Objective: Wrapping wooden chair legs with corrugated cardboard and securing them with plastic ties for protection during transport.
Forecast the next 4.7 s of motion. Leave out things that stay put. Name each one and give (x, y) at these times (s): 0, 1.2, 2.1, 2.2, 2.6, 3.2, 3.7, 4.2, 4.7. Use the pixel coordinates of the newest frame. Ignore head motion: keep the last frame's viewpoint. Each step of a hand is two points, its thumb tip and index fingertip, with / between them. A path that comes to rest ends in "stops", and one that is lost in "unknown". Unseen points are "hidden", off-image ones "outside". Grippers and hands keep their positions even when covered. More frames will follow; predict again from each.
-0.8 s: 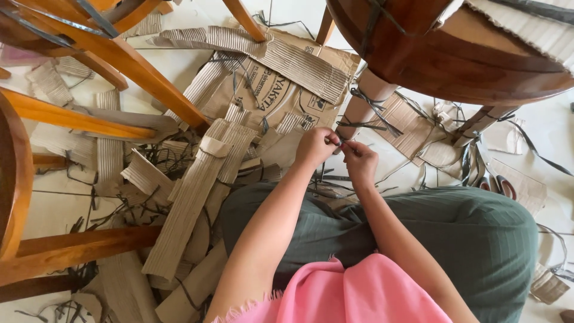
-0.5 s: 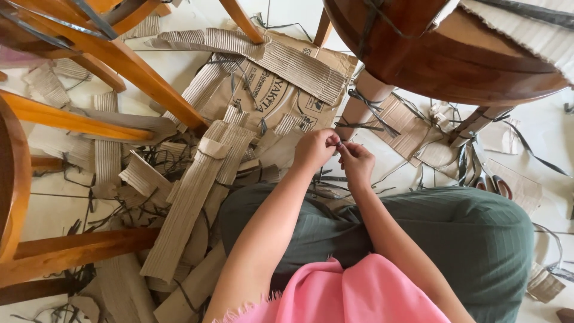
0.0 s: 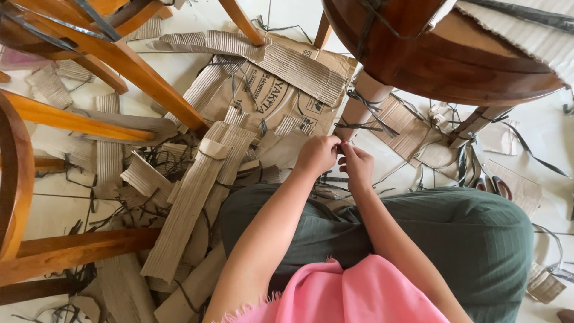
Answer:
bunch of dark plastic strips: (329, 184) (329, 184) (329, 184) (329, 184) (329, 184) (329, 184) (348, 168) (386, 166) (342, 190)
left hand: (331, 148)/(339, 150) (336, 145)/(338, 144) (327, 129)/(321, 124) (324, 124)/(318, 122) (324, 124)/(313, 124) (330, 166)/(314, 147) (343, 178)/(342, 168) (374, 192)/(371, 185) (339, 176)/(330, 165)
right hand: (344, 142)/(341, 148) (345, 144)/(342, 146) (340, 167)/(340, 160) (343, 165)/(342, 160) (340, 159)/(341, 156) (327, 210)/(331, 179) (348, 174)/(349, 170) (392, 146)/(385, 159) (346, 197)/(351, 193)

